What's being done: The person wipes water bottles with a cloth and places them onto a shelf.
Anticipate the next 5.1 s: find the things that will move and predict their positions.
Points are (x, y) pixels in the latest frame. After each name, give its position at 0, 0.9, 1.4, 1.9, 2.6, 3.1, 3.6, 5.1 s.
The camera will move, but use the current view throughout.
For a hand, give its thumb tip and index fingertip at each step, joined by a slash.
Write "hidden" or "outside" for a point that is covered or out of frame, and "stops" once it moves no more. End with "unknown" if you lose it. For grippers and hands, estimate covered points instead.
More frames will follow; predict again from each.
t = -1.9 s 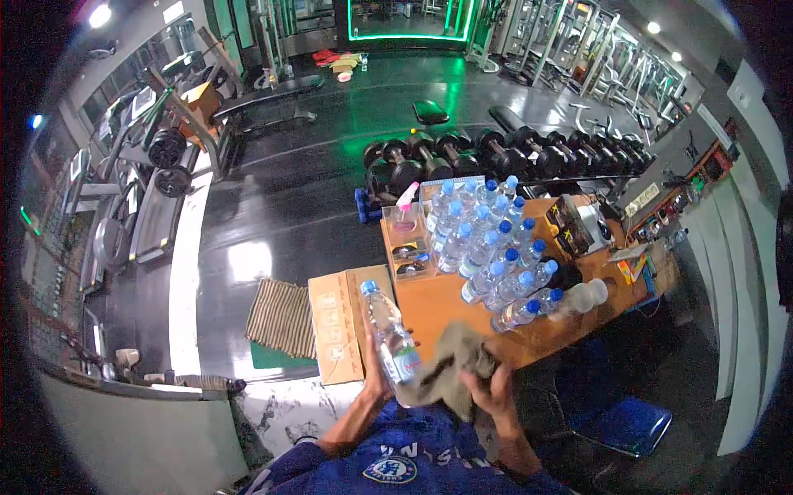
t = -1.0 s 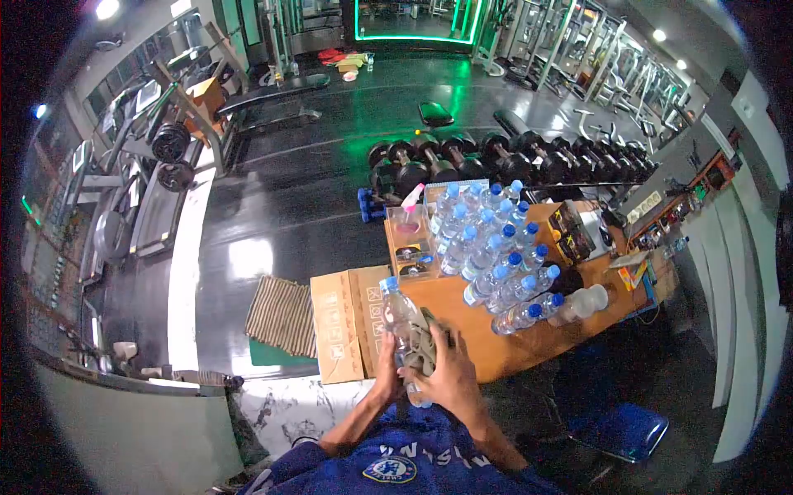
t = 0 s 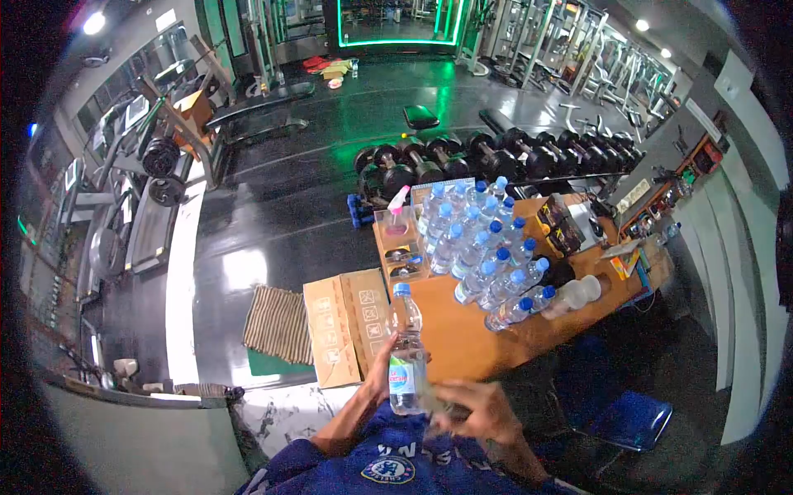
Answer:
clear water bottle with light blue cap: (405, 353) (429, 350) (422, 344) (408, 329) (395, 332) (381, 333) (363, 345) (364, 464)
olive green cloth: (444, 406) (439, 351) (455, 355) (446, 392) (471, 356) (436, 356) (437, 357) (386, 479)
left hand: (393, 333)/(419, 340) (402, 332)/(439, 338) (402, 326)/(430, 323) (411, 329)/(398, 312) (367, 309)/(396, 309) (351, 312)/(379, 312) (333, 325)/(363, 324) (371, 486)/(373, 458)
right hand: (439, 418)/(438, 392) (437, 376)/(437, 355) (451, 371)/(452, 354) (462, 376)/(435, 380) (465, 360)/(480, 343) (429, 368)/(440, 352) (427, 371)/(439, 356) (390, 483)/(395, 468)

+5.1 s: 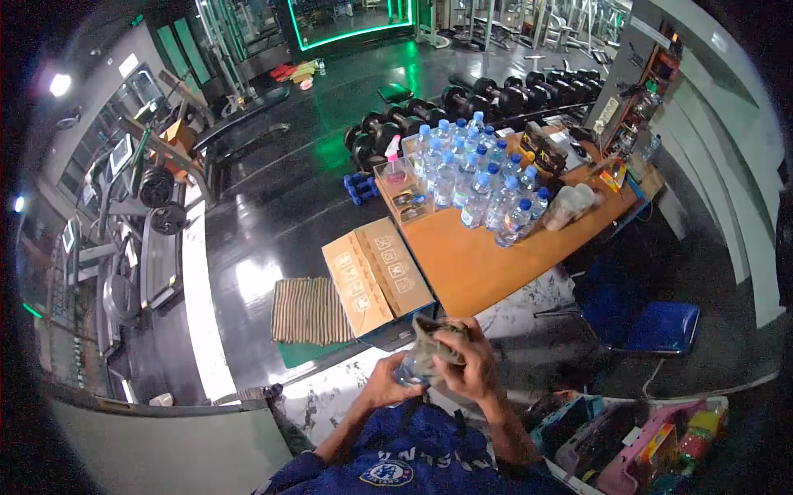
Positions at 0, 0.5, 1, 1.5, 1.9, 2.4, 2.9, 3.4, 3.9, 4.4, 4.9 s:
clear water bottle with light blue cap: (413, 368) (454, 322) (470, 265) (449, 228) (436, 222) (415, 225) (413, 231) (405, 247) (424, 280) (496, 441) outside
olive green cloth: (437, 346) (484, 294) (509, 219) (485, 186) (453, 201) (459, 220) (456, 226) (455, 248) (477, 281) (516, 460) outside
left hand: (424, 389)/(420, 360) (454, 351)/(456, 320) (467, 298)/(461, 271) (461, 258)/(444, 242) (450, 251)/(433, 235) (384, 220)/(426, 221) (384, 224)/(431, 227) (373, 238)/(423, 242) (395, 257)/(443, 271) (492, 430)/(506, 417) outside
right hand: (442, 352)/(443, 329) (489, 298)/(495, 273) (507, 223)/(506, 206) (492, 184)/(485, 175) (454, 196)/(448, 187) (467, 211)/(458, 211) (464, 218)/(451, 209) (463, 244)/(453, 239) (481, 297)/(488, 275) (508, 478)/(527, 465) outside

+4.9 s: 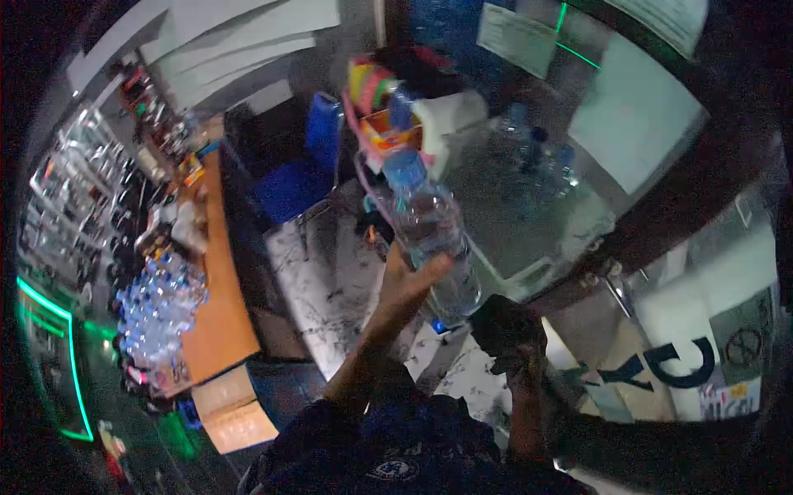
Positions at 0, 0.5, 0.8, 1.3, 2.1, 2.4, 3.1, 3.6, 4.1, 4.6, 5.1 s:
clear water bottle with light blue cap: (434, 241) (575, 190) (587, 201) (594, 195) (590, 188) (585, 183) hidden hidden hidden hidden hidden
olive green cloth: (508, 329) (597, 286) (626, 244) (615, 224) (615, 216) (584, 243) (362, 328) (257, 371) (190, 367) (173, 313) (163, 299)
left hand: (448, 257)/(430, 225) (577, 221)/(564, 178) (583, 225)/(578, 183) (579, 221)/(581, 178) (569, 215)/(578, 174) (505, 226)/(509, 204) (265, 372)/(268, 366) (223, 397)/(226, 392) (196, 394)/(197, 391) (154, 319)/(147, 323) (151, 310)/(144, 315)
right hand: (494, 332)/(502, 305) (609, 298)/(617, 280) (642, 266)/(642, 252) (627, 232)/(637, 230) (623, 215)/(633, 219) (566, 239)/(588, 223) (357, 338)/(355, 324) (258, 376)/(252, 349) (185, 362)/(182, 350) (170, 310)/(167, 306) (165, 296)/(160, 291)

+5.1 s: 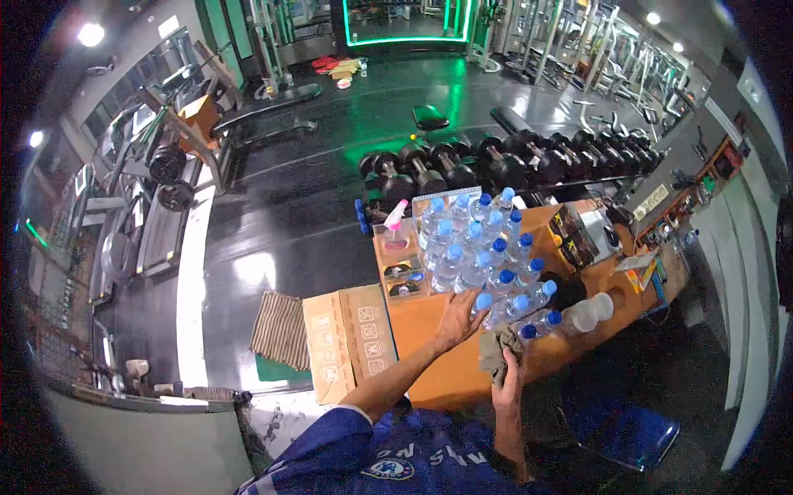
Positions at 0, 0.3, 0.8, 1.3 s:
olive green cloth: (499, 353) (492, 340) (484, 346) (462, 354)
clear water bottle with light blue cap: (471, 312) (447, 338) (437, 354) (435, 363)
left hand: (487, 310)/(482, 291) (459, 341)/(457, 325) (447, 370)/(437, 339) (445, 377)/(437, 351)
right hand: (502, 361)/(511, 344) (500, 338)/(504, 323) (499, 351)/(496, 337) (462, 369)/(468, 346)

